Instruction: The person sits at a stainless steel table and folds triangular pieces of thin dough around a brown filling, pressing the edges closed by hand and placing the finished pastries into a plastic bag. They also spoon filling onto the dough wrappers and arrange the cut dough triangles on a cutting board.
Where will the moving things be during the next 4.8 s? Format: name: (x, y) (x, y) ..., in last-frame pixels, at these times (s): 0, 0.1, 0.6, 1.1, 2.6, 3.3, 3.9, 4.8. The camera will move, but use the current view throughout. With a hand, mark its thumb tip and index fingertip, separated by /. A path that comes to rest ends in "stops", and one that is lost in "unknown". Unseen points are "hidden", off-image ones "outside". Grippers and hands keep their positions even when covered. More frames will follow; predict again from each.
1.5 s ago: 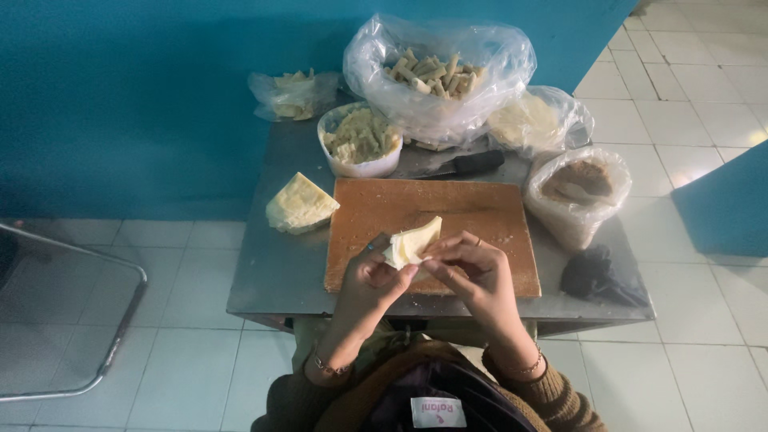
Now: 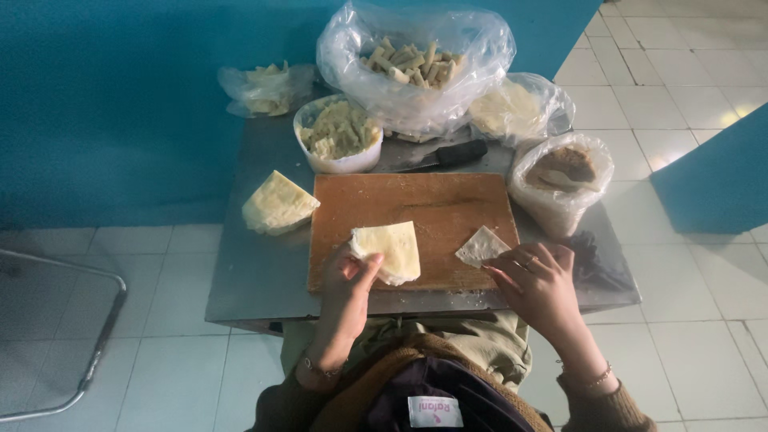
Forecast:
small stack of dough wrappers: (389, 251) (393, 247) (402, 239) (402, 248) (400, 257) (386, 260) (268, 196) (249, 202)
thin triangular dough wrapper: hidden hidden hidden hidden hidden (432, 246) (467, 235) (412, 254)
left hand: (376, 258)/(376, 251) (379, 256)/(380, 251) (405, 272)/(407, 250) (408, 281)/(408, 262) (406, 282)/(396, 231) (394, 267)/(383, 243) (280, 201)/(273, 193) (409, 278)/(411, 262)
right hand: (491, 274)/(490, 264) (490, 278)/(490, 265) (418, 270)/(416, 254) (419, 276)/(419, 259) (410, 278)/(415, 255) (445, 252)/(442, 249) (492, 232)/(489, 233) (416, 286)/(420, 265)

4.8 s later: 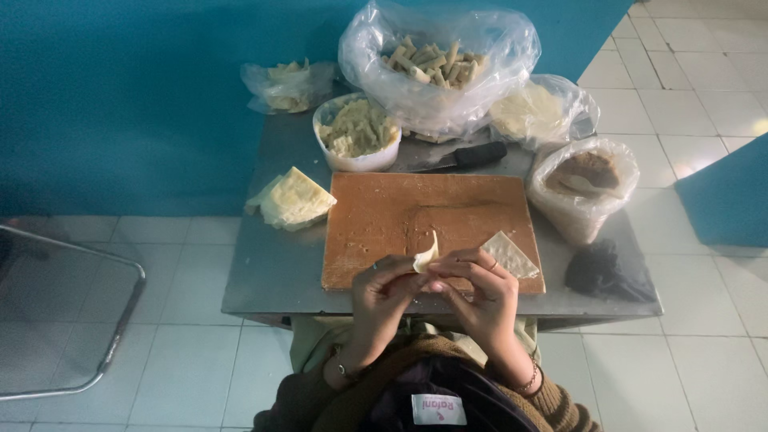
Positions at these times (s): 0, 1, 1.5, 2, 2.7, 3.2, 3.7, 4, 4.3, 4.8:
thin triangular dough wrapper: hidden (441, 257) (504, 250) (430, 266) (439, 280) stops
thin triangular dough wrapper: (426, 254) (408, 256) (348, 250) (370, 249) (409, 250) (435, 258) (404, 255) (396, 263) (401, 270) (402, 286)
left hand: (422, 279)/(424, 263) (385, 261)/(389, 261) (316, 241)/(320, 242) (349, 245)/(346, 244) (396, 264)/(402, 249) (415, 270)/(406, 238) (393, 260)/(396, 260) (382, 261)/(387, 256) (384, 270)/(390, 258) (397, 287)/(405, 279)
right hand: (429, 287)/(433, 266) (457, 257)/(456, 255) (527, 230)/(524, 225) (438, 267)/(440, 259) (422, 282)/(427, 259) (447, 250)/(438, 250) (421, 249)/(411, 253) (427, 245)/(410, 252) (439, 247)/(416, 258) (424, 288)/(422, 280)

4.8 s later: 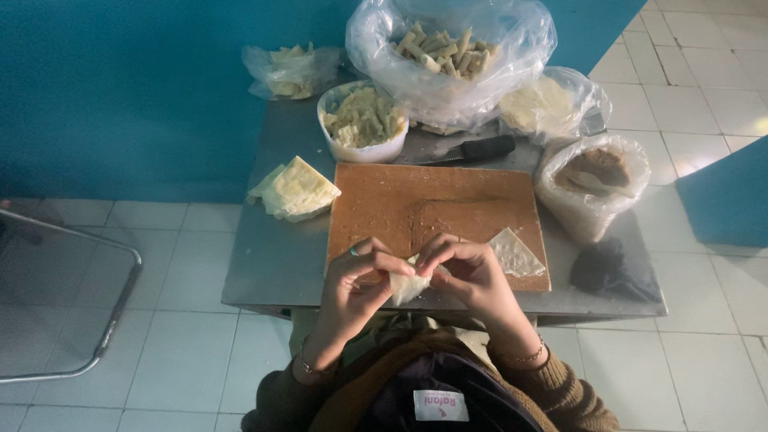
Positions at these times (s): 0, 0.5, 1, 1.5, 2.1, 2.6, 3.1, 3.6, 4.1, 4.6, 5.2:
thin triangular dough wrapper: (408, 283) (412, 291) (415, 297) (402, 219) (362, 253) (363, 259) stops
stack of pale yellow dough wrappers: hidden hidden hidden hidden (304, 183) (299, 182) (402, 235) (395, 234) (374, 246) (311, 231) (348, 212)
thin triangular dough wrapper: hidden hidden hidden hidden hidden hidden hidden hidden (418, 228) (387, 164) (374, 199)
left hand: (398, 280)/(408, 273) (402, 287)/(406, 275) (422, 299)/(419, 286) (309, 217)/(306, 204) (295, 190)/(275, 182) (295, 179)/(285, 179) (402, 263)/(384, 205) (398, 256)/(374, 207) (367, 246)/(342, 204) (299, 236)/(266, 200) (342, 223)/(311, 192)
right hand: (426, 283)/(424, 274) (430, 281)/(427, 278) (422, 289)/(416, 282) (415, 216)/(412, 205) (374, 277)/(366, 263) (388, 249)/(383, 231) (409, 256)/(414, 236) (418, 248)/(420, 238) (446, 210)/(438, 214) (399, 182)/(396, 180) (387, 223)/(383, 204)

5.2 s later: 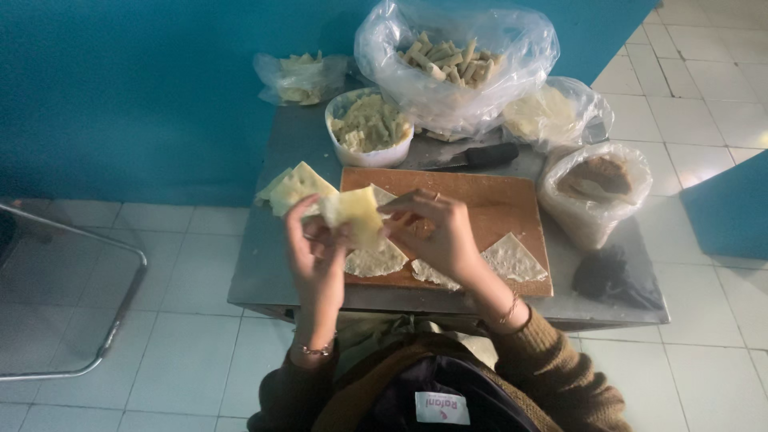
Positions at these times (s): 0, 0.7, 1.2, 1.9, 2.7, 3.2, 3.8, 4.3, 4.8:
stack of pale yellow dough wrappers: (353, 216) (381, 228) (380, 231) (385, 249) (364, 237) (394, 237) (392, 242) (394, 249) (392, 252)
left hand: (346, 226)/(317, 196) (377, 248)/(361, 211) (387, 251)/(358, 210) (367, 252)/(346, 223) (350, 235)/(329, 212) (398, 256)/(376, 223) stops
right hand: (391, 227)/(388, 208) (399, 245)/(401, 227) (398, 252)/(398, 239) (456, 204)/(446, 203) (430, 235)/(429, 227) (410, 255)/(412, 236) (412, 255)/(415, 240) (424, 246)/(421, 243) (408, 264)/(410, 258)

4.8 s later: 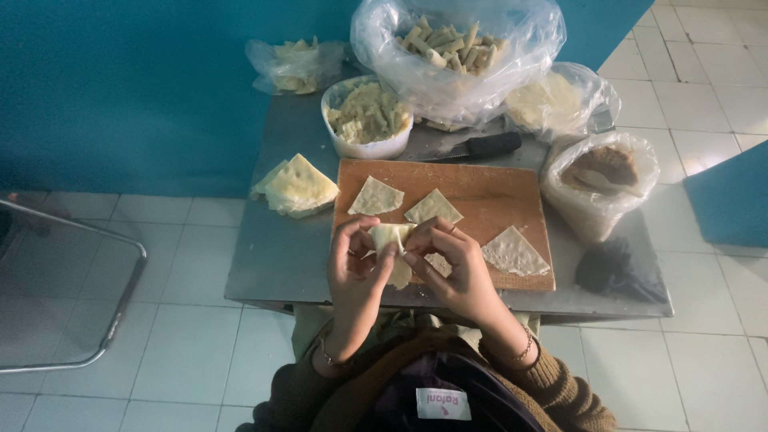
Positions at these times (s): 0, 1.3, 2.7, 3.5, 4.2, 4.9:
stack of pale yellow dough wrappers: (391, 245) (399, 250) (417, 258) (405, 253) (385, 247) (384, 245)
thin triangular dough wrapper: hidden (420, 243) hidden (449, 244) (537, 204) (497, 211)
left hand: (396, 249)/(377, 220) (387, 246)/(371, 228) (409, 262)/(398, 228) (388, 252)/(372, 233) (364, 246)/(342, 226) (364, 244)/(343, 223)
right hand: (408, 257)/(410, 251) (431, 249)/(431, 247) (440, 241)/(443, 239) (472, 233)/(468, 238) (541, 193)/(553, 186) (488, 206)/(505, 204)

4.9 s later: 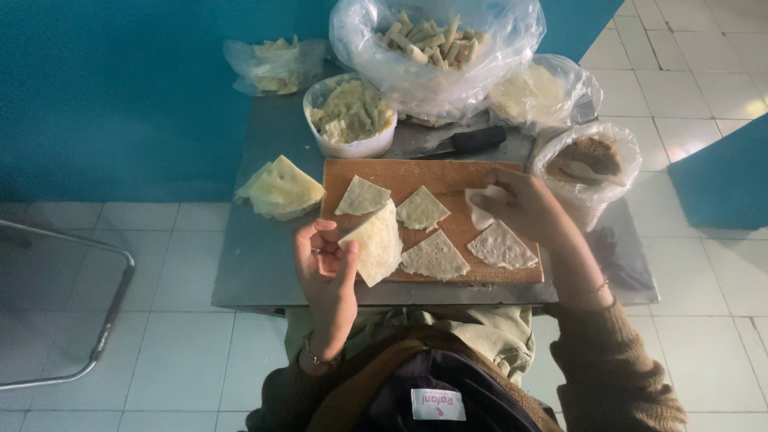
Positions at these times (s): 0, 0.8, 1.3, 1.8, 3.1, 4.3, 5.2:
stack of pale yellow dough wrappers: (373, 244) (375, 243) (372, 241) (287, 174) (282, 183) stops
thin triangular dough wrapper: (485, 205) (537, 167) (493, 196) stops
left hand: (354, 244)/(331, 223) (355, 243)/(333, 223) (353, 243)/(330, 222) (262, 163)/(233, 128) (268, 202)/(262, 181) (359, 225)/(368, 209) (358, 227)/(370, 211)
right hand: (476, 200)/(493, 198) (538, 167)/(547, 139) (511, 181)/(515, 168) (509, 183)/(509, 170) (344, 119)/(332, 92) (397, 204)/(366, 182) (391, 196)/(365, 178)

